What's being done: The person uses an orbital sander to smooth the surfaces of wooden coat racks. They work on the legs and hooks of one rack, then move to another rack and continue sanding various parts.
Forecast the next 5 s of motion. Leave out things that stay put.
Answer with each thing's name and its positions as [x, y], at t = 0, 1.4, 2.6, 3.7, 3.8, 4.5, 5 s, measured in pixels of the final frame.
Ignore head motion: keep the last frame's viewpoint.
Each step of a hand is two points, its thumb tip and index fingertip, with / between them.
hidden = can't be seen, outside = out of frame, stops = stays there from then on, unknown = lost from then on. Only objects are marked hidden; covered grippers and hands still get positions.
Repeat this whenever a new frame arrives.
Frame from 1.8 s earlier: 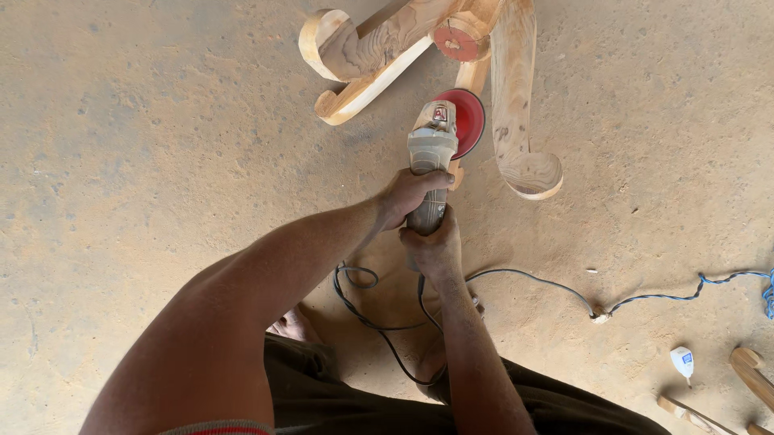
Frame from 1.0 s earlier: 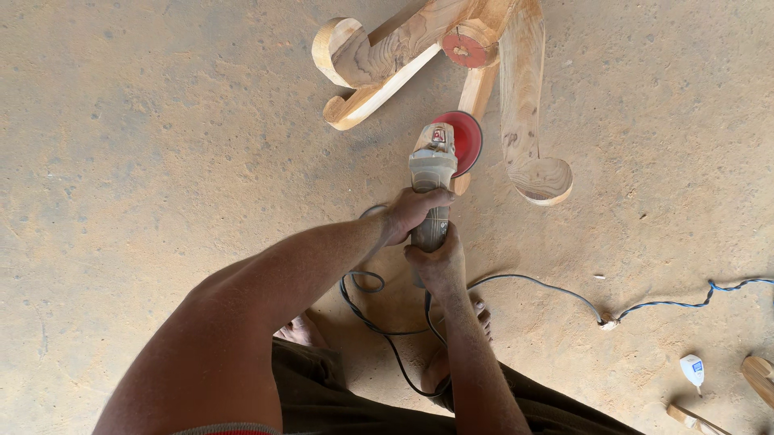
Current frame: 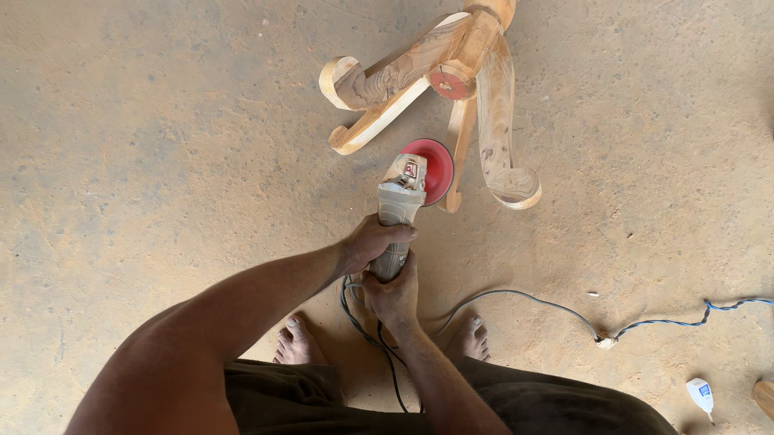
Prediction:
grey sander with red disc: [404, 201] [416, 154] [490, 148] [568, 144] [600, 138] [692, 141] [671, 152]
wooden coat rack with pale hook: [452, 82] [452, 82] [452, 82] [452, 82] [452, 82] [488, 14] [499, 4]
left hand: [412, 233]/[411, 232] [371, 161]/[407, 171] [433, 221]/[463, 185] [491, 164]/[488, 133] [435, 103]/[418, 72] [359, 97]/[351, 81] [385, 92]/[378, 50]
right hand: [367, 273]/[391, 250] [353, 261]/[360, 226] [413, 243]/[419, 206] [497, 250]/[509, 213] [510, 249]/[519, 214] [561, 240]/[583, 203] [559, 246]/[572, 213]

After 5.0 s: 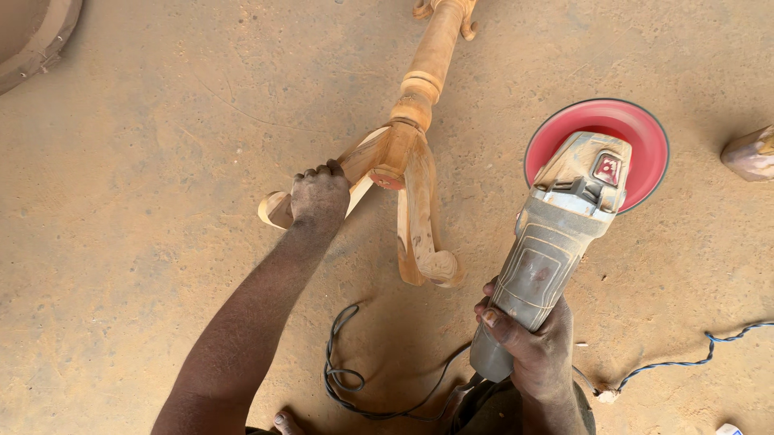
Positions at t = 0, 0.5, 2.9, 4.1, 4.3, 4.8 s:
grey sander with red disc: [568, 217] [491, 264] hidden hidden hidden outside
wooden coat rack with pale hook: [414, 111] outside stops
left hand: [338, 191]/[326, 158] [430, 287]/[401, 244] unknown
right hand: [492, 316]/[505, 280] [444, 370]/[453, 330] outside unknown

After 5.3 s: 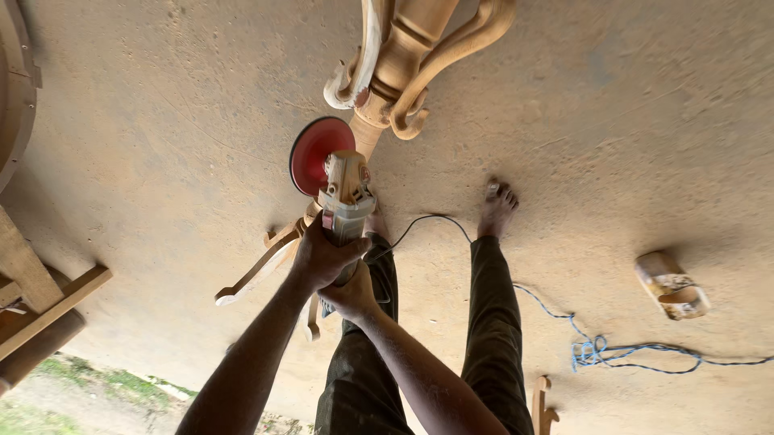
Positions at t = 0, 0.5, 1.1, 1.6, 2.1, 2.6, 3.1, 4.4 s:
grey sander with red disc: [340, 193] [339, 153] [338, 136] [332, 145] [333, 139] [315, 156] [345, 147] [347, 157]
left hand: [368, 245]/[349, 214] [353, 199]/[341, 173] [350, 186]/[336, 161] [343, 193]/[332, 167] [345, 189]/[333, 165] [333, 201]/[321, 180] [355, 197]/[348, 174] [356, 204]/[350, 185]
right hand: [308, 278]/[316, 251] [299, 219]/[314, 196] [295, 205]/[308, 186] [287, 211]/[298, 194] [289, 210]/[304, 189] [279, 224]/[293, 205] [302, 216]/[320, 199] [304, 223]/[320, 208]

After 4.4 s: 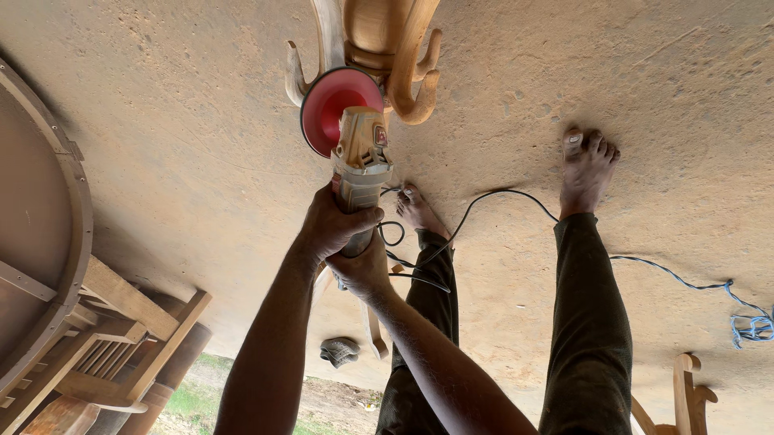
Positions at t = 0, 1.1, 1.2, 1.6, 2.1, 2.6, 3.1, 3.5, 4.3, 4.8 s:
grey sander with red disc: [356, 155] [375, 176] [370, 177] [373, 178] [356, 149] [352, 141] [354, 137] [355, 166] [387, 208] [485, 192]
left hand: [379, 216]/[369, 188] [404, 228]/[389, 202] [402, 229]/[387, 204] [401, 228]/[385, 207] [385, 212]/[374, 190] [380, 205]/[366, 180] [377, 204]/[368, 182] [382, 221]/[370, 196] [419, 268]/[408, 240] [573, 318]/[538, 258]
right hand: [323, 251]/[342, 224] [353, 268]/[363, 241] [352, 268]/[362, 242] [350, 269]/[364, 243] [331, 256]/[348, 227] [323, 250]/[342, 220] [321, 248]/[342, 222] [321, 262]/[340, 233] [364, 308]/[383, 268] [461, 355]/[491, 285]

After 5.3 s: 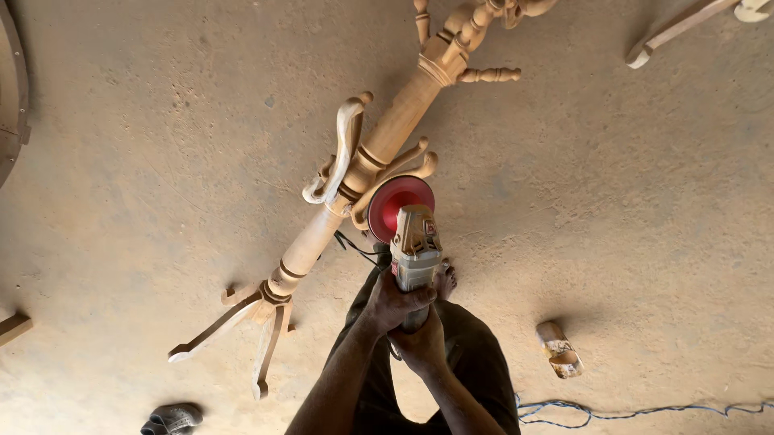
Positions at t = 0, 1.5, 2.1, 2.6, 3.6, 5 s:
grey sander with red disc: [411, 244] [559, 119] [535, 125] [509, 115] [480, 122] [480, 103]
left hand: [434, 294]/[429, 274] [606, 158]/[575, 159] [588, 139]/[573, 151] [553, 127]/[541, 137] [524, 133]/[512, 144] [529, 123]/[520, 129]
right hand: [383, 325]/[406, 295] [536, 209]/[548, 188] [555, 195]/[560, 176] [527, 177]/[532, 158] [498, 186]/[503, 166] [499, 176]/[507, 153]

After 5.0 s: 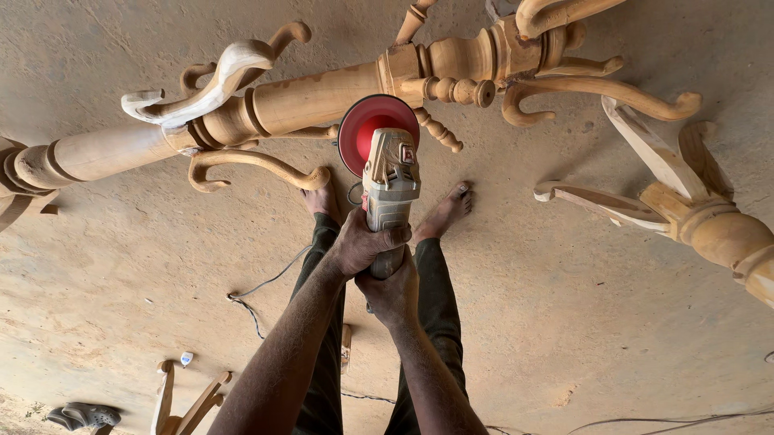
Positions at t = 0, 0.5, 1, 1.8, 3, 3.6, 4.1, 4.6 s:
grey sander with red disc: [387, 175] [450, 178] [458, 174] [503, 51] [511, 32] [506, 28] [501, 31] [504, 44]
left hand: [407, 238]/[403, 223] [471, 255]/[452, 220] [482, 241]/[454, 216] [492, 128]/[481, 125] [492, 101]/[475, 104] [488, 89]/[474, 98] [490, 88]/[477, 96] [487, 113]/[472, 114]
right hand: [351, 264]/[376, 240] [391, 278]/[415, 251] [408, 278]/[425, 245] [418, 156]/[445, 142] [409, 98]/[429, 100] [406, 99]/[433, 107] [395, 112]/[420, 120] [399, 117]/[418, 116]

